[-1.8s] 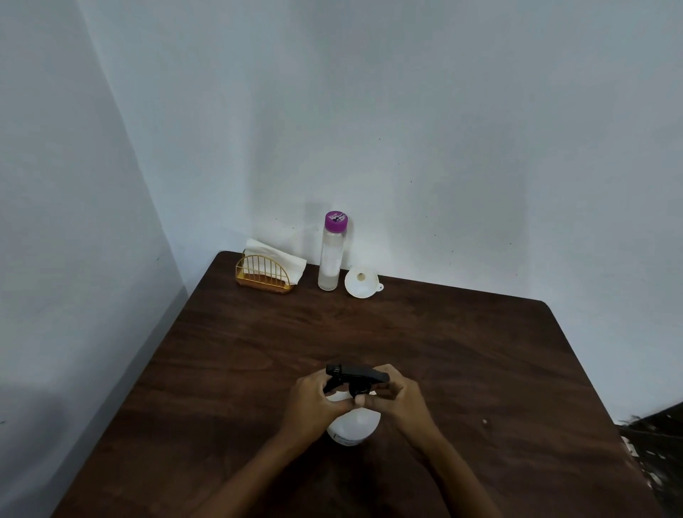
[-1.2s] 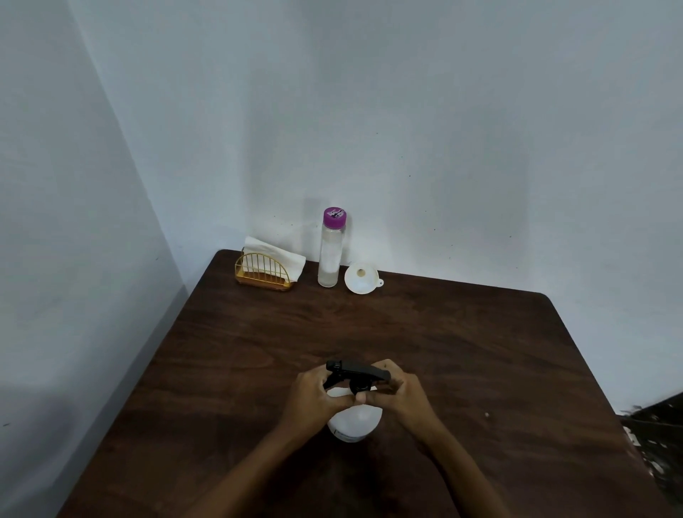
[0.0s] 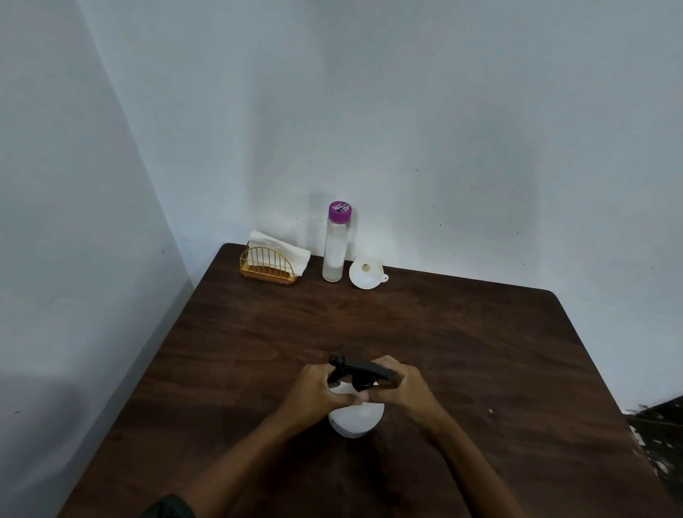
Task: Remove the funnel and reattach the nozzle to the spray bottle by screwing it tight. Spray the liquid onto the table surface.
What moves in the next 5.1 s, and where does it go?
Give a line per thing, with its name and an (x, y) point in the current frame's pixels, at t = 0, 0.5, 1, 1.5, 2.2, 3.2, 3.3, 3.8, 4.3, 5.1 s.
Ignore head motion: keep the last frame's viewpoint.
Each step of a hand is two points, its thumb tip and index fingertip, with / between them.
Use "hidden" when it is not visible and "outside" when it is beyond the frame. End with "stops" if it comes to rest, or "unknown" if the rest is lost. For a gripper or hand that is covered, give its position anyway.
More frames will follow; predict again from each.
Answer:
white spray bottle with black nozzle: (356, 411) (356, 412) (356, 416) (357, 417) (389, 432) (483, 492) (488, 491) (491, 488) (503, 473) (488, 485)
left hand: (364, 399)/(360, 382) (362, 399)/(351, 383) (365, 398)/(351, 383) (366, 400)/(355, 378) (384, 457)/(376, 382) (265, 401)/(265, 386) (264, 404)/(265, 388) (260, 403)/(261, 385) (263, 400)/(264, 383) (277, 401)/(282, 385)
right hand: (360, 398)/(362, 376) (355, 397)/(362, 378) (359, 397)/(364, 377) (360, 400)/(359, 379) (396, 353)/(396, 350) (441, 405)/(433, 414) (441, 406)/(437, 416) (432, 414)/(440, 424) (419, 409)/(427, 423) (422, 407)/(422, 419)

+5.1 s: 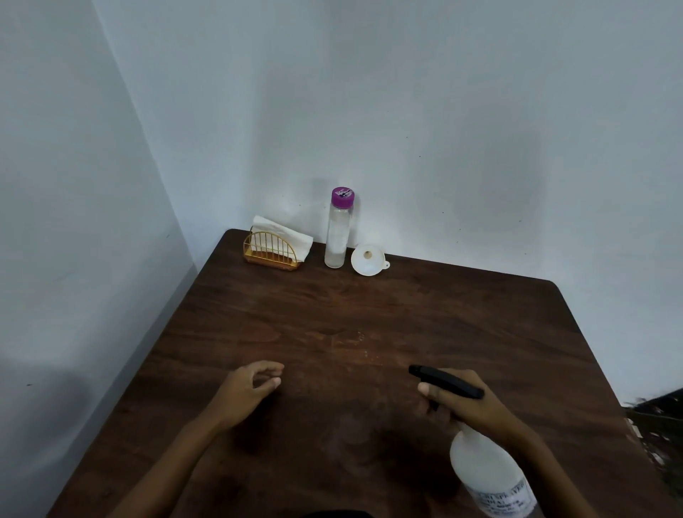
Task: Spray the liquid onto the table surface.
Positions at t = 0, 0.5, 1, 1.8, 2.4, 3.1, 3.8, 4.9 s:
white spray bottle with black nozzle: (481, 457) (491, 460) (475, 464) (464, 473) (466, 470) (461, 474) (468, 470) (473, 290)
left hand: (278, 379)/(283, 364) (304, 394)/(310, 373) (309, 436)/(312, 390) (307, 437)/(313, 390) (307, 437)/(313, 390) (307, 436)/(313, 389) (309, 432)/(312, 389) (345, 352)/(345, 335)
right hand: (420, 384)/(419, 396) (437, 383)/(432, 390) (437, 380)/(431, 383) (410, 392)/(404, 391) (429, 368)/(428, 387) (414, 381)/(412, 400) (432, 378)/(430, 386) (478, 259)/(493, 253)

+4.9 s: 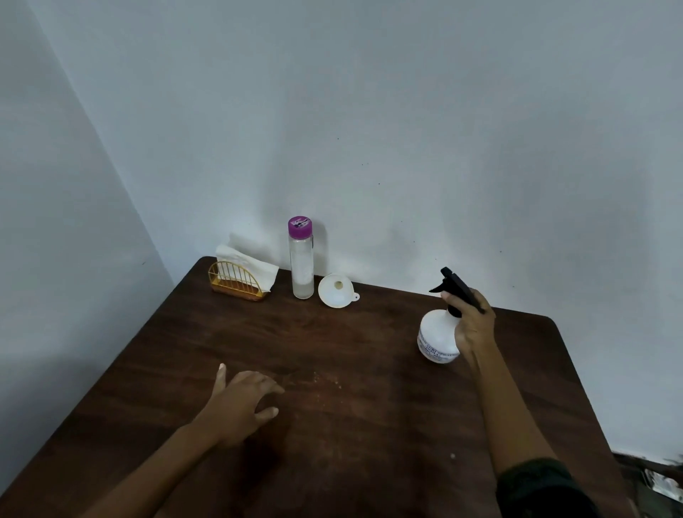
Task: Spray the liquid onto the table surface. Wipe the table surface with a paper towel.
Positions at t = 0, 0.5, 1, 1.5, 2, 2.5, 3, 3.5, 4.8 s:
white paper towel: (248, 267) (248, 267) (248, 267) (254, 271) (256, 250) (274, 357) (297, 468) outside (351, 433)
left hand: (279, 401)/(286, 379) (268, 393)/(277, 375) (219, 285)/(224, 268) (226, 248)/(232, 246) (224, 233)/(228, 232) (243, 350)/(250, 342) (270, 453)/(284, 434) (287, 495)/(299, 442) (218, 432)/(210, 390)
right hand: (440, 297)/(454, 290) (428, 299)/(439, 288) (378, 370)/(374, 361) (344, 414)/(337, 406) (328, 413)/(321, 407) (269, 351)/(304, 342) (294, 453)/(314, 423) (280, 511)/(287, 469) (329, 446)/(339, 421)

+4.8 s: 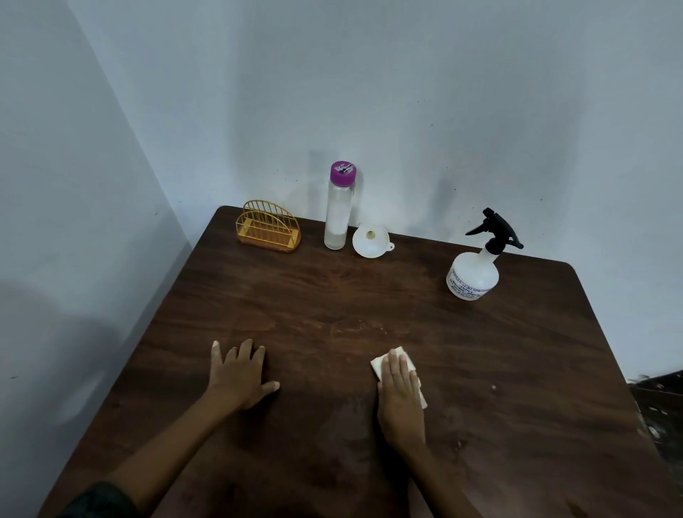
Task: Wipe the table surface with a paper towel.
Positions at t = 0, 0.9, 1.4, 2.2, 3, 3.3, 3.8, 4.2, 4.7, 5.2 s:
white paper towel: (397, 373) (383, 400) (342, 344) (325, 324) (423, 333) (354, 330) (494, 408) (439, 419) (416, 382) (427, 386)
left hand: (280, 378)/(261, 340) (278, 383)/(262, 340) (276, 382)/(262, 338) (264, 382)/(261, 339) (265, 384)/(261, 339) (263, 386)/(262, 340) (271, 381)/(261, 340) (276, 377)/(261, 344) (277, 384)/(261, 340) (275, 388)/(261, 339)
right hand: (383, 385)/(388, 363) (390, 419)/(373, 394) (348, 366)/(335, 333) (328, 339)/(321, 309) (410, 353)/(408, 337) (349, 353)/(344, 335) (484, 439)/(486, 394) (436, 447)/(430, 405) (411, 408)/(412, 372) (432, 407)/(422, 376)

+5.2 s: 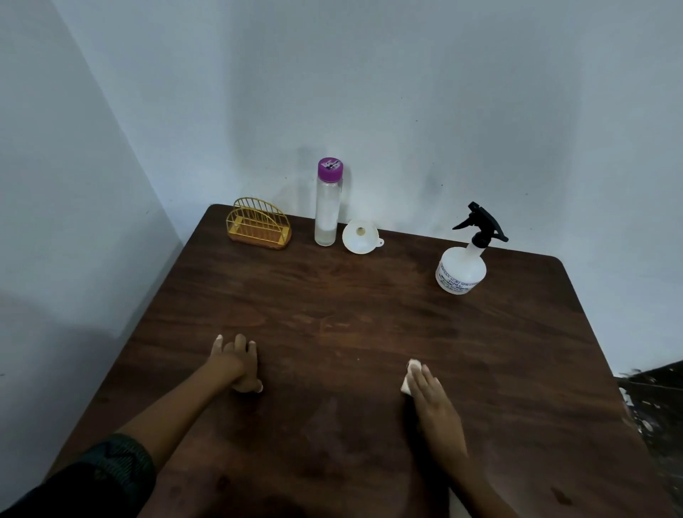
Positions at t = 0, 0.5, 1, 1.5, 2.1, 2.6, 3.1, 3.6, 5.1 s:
white paper towel: (415, 378) (333, 426) (327, 322) (408, 307) (340, 316) (267, 287) (337, 294) (301, 363) (471, 400)
left hand: (264, 382)/(251, 334) (260, 384)/(250, 332) (265, 376)/(251, 332) (260, 379)/(255, 334) (251, 378)/(256, 333) (242, 365)/(255, 333) (236, 363)/(244, 326) (209, 361)/(218, 323) (221, 340)/(235, 310)
right hand: (420, 399)/(410, 369) (339, 435)/(327, 418) (328, 340)/(325, 317) (406, 326)/(403, 300) (351, 335)/(333, 310) (274, 303)/(259, 272) (333, 309)/(330, 281) (304, 384)/(293, 358) (469, 439)/(464, 394)

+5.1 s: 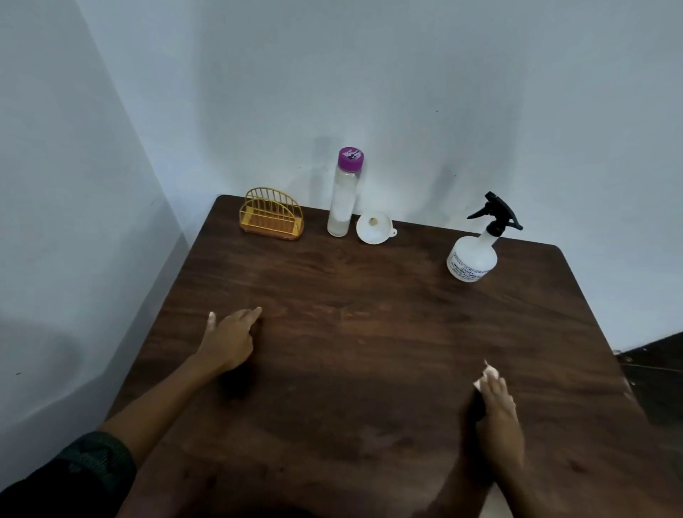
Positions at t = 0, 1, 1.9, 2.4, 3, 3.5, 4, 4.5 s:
white paper towel: (490, 381) (372, 386) (417, 394) (425, 405) (435, 418) (343, 407) (321, 445) (446, 411)
left hand: (246, 331)/(257, 301) (264, 333)/(281, 326) (301, 357)/(317, 352) (289, 346)/(306, 339) (302, 360)/(318, 355) (328, 356)/(345, 350) (336, 355)/(345, 352) (380, 389)/(381, 381)
right hand: (490, 418)/(482, 376) (380, 409)/(369, 382) (429, 405)/(426, 413) (294, 394)/(295, 401) (435, 436)/(432, 427) (341, 407)/(346, 401) (323, 441)/(325, 439) (447, 409)/(443, 415)

